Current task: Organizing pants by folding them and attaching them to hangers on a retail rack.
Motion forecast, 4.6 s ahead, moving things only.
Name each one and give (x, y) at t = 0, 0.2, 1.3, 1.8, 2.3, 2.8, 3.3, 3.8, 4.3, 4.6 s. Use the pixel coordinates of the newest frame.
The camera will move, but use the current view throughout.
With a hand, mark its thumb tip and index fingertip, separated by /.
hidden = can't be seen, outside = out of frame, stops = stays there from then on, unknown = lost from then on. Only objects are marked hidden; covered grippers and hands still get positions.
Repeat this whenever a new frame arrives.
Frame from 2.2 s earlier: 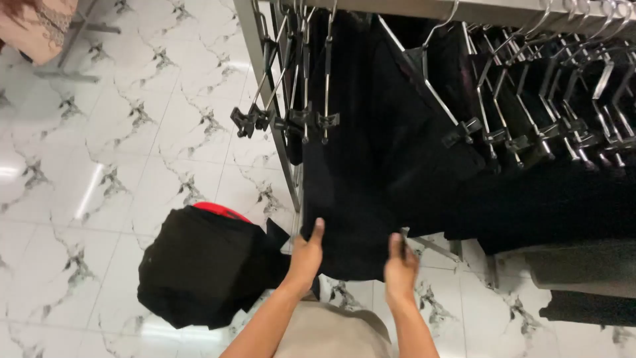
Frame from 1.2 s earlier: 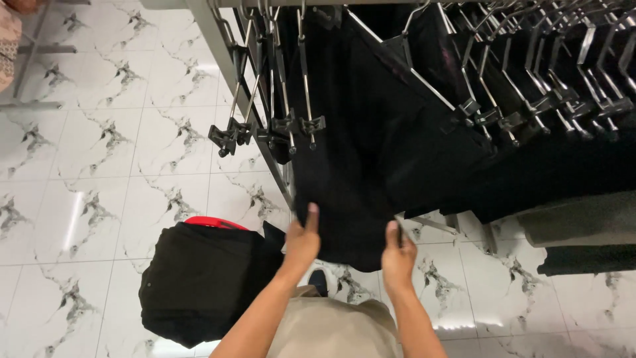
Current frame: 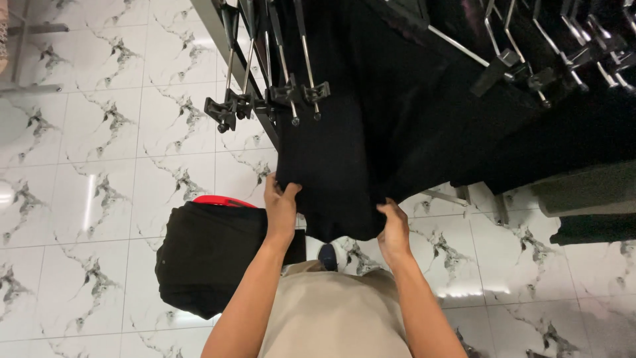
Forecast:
black trousers on a clip hanger: (358, 124) (361, 124) (375, 120) (383, 121) (397, 119) (386, 113) (382, 111) (428, 72) (482, 71) (501, 71)
left hand: (297, 184)/(293, 176) (310, 181)/(322, 204) (326, 179)/(325, 214) (292, 198)/(287, 194) (312, 227)/(317, 230) (314, 232)/(318, 235) (365, 186)/(368, 175) (410, 37)/outside (472, 25)/outside (482, 28)/outside
right hand: (377, 203)/(375, 200) (381, 193)/(381, 205) (385, 181)/(374, 188) (394, 196)/(403, 186) (454, 127)/(486, 112) (432, 142)/(454, 125) (404, 183)/(414, 155) outside outside outside

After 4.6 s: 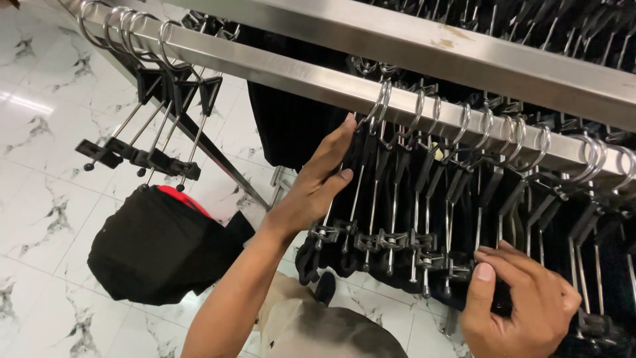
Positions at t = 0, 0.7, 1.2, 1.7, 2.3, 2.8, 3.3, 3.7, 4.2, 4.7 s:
black trousers on a clip hanger: (323, 224) (324, 202) (393, 222) stops
metal hanger with black clips: (209, 94) (209, 94) (209, 94) (240, 103) (323, 136) (357, 136) (391, 101) hidden hidden hidden
left hand: (349, 173)/(355, 126) (301, 192)/(313, 172) (181, 206)/(158, 188) (189, 182)/(161, 169) (207, 204)/(194, 190) (201, 285)/(204, 289) outside outside outside (140, 295)/(147, 298)
right hand: (485, 260)/(478, 260) (511, 249)/(505, 240) (234, 271)/(236, 248) (191, 188)/(205, 174) (248, 197)/(257, 197) (257, 218)/(282, 216) (301, 317)/(305, 311) (342, 346)/(349, 342) (232, 285)/(236, 283) (192, 257)/(196, 257)

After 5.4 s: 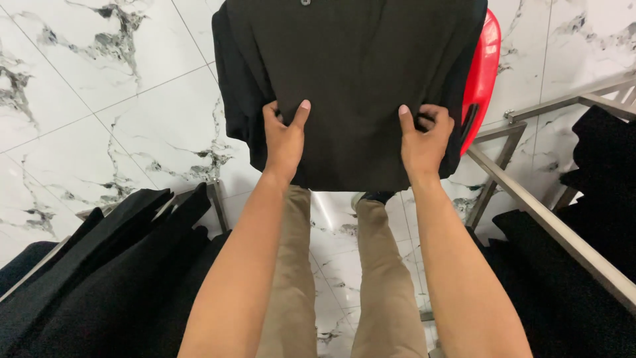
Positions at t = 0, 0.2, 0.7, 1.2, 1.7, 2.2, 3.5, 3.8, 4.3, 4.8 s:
dark olive trousers: (358, 89) (356, 89) (354, 89) (362, 107) (354, 109) (358, 106) outside outside outside outside
left hand: (307, 101)/(290, 101) (308, 96)/(298, 95) (303, 112)/(299, 108) (297, 153)/(302, 142) (299, 170)/(289, 164) (284, 54)/(260, 44) outside outside outside outside
right hand: (403, 110)/(423, 111) (405, 111)/(426, 107) (411, 123)/(412, 129) (433, 170)/(429, 164) (406, 178)/(428, 167) (423, 61)/(458, 41) outside outside outside outside

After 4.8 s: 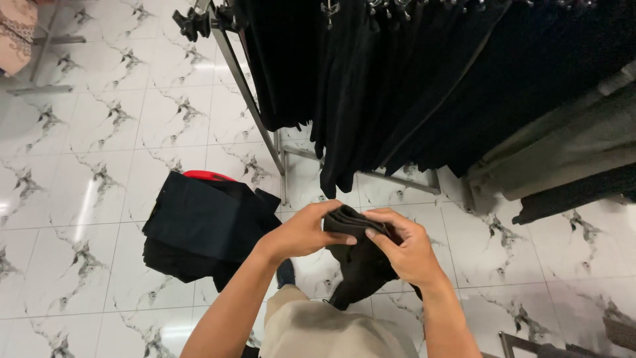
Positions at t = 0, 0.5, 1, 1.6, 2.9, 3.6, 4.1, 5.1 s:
dark olive trousers: (360, 249) (331, 206) (330, 197) (431, 225) (570, 196) (630, 187) (433, 269) (449, 268)
left hand: (354, 242)/(353, 223) (315, 192)/(304, 177) (284, 198)/(286, 198) (408, 197)/(402, 198) (490, 198)/(505, 186) (595, 145)/outside (399, 247)/(406, 246) (423, 240)/(419, 239)
right hand: (369, 232)/(363, 216) (389, 215)/(388, 205) (387, 214)/(388, 213) (469, 245)/(467, 253) (549, 268)/(555, 261) outside (458, 301)/(453, 311) (483, 299)/(478, 298)

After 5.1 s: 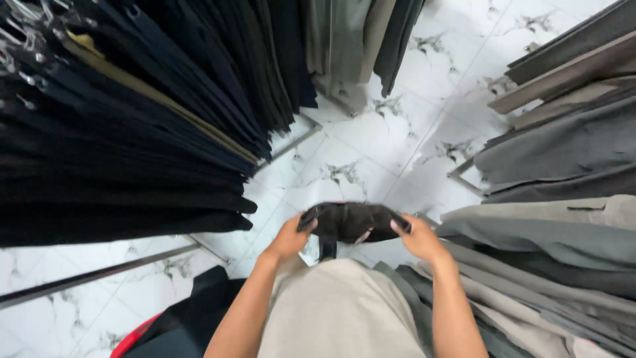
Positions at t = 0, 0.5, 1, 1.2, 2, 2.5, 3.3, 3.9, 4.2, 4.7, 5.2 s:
metal hanger with black clips: outside outside outside outside outside outside outside (181, 286) (199, 294) outside outside
dark olive trousers: (353, 222) (329, 201) (263, 209) (205, 241) (104, 311) (101, 294) (84, 308) (153, 325) (181, 330) (167, 356) outside
left hand: (317, 222)/(316, 219) (283, 198)/(280, 197) (210, 252)/(223, 238) (150, 292)/(163, 281) (74, 314)/(98, 300) (70, 301)/(92, 295) (61, 318)/(90, 303) (128, 348)/(147, 321) (160, 349)/(171, 326) outside/(173, 341) outside
right hand: (392, 222)/(390, 220) (404, 176)/(407, 170) (326, 160)/(319, 140) (260, 188)/(252, 172) outside outside (30, 263)/(60, 260) (206, 269)/(227, 273) (223, 276)/(241, 276) (185, 333)/(176, 305) outside/(141, 352)

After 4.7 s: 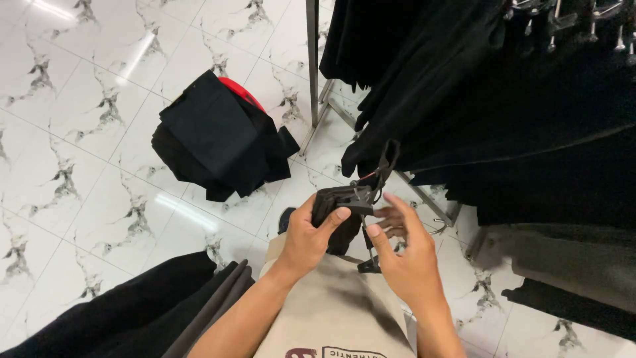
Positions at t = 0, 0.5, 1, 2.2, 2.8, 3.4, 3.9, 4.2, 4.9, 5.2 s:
metal hanger with black clips: (366, 244) (338, 202) (304, 188) (306, 192) (307, 201) (326, 194) (311, 187) (303, 187) (312, 181) (313, 181)
dark olive trousers: (343, 209) (304, 187) (257, 178) (264, 180) (269, 178) (260, 175) (254, 180) (251, 183) (261, 170) (262, 176)
left hand: (348, 211)/(347, 205) (296, 199)/(295, 179) (249, 174)/(256, 174) (254, 176)/(257, 153) (260, 191)/(261, 168) (248, 178)/(256, 171) (249, 180)/(259, 175) (249, 180)/(259, 176) (255, 173)/(266, 169) (258, 176)/(266, 173)
right hand: (372, 226)/(381, 203) (326, 204)/(339, 182) (277, 189)/(296, 165) (276, 180)/(301, 164) (284, 186)/(294, 174) (305, 180)/(323, 173) (283, 181)/(301, 166) (276, 187)/(286, 158) (275, 179)/(276, 163) (275, 178)/(274, 163)

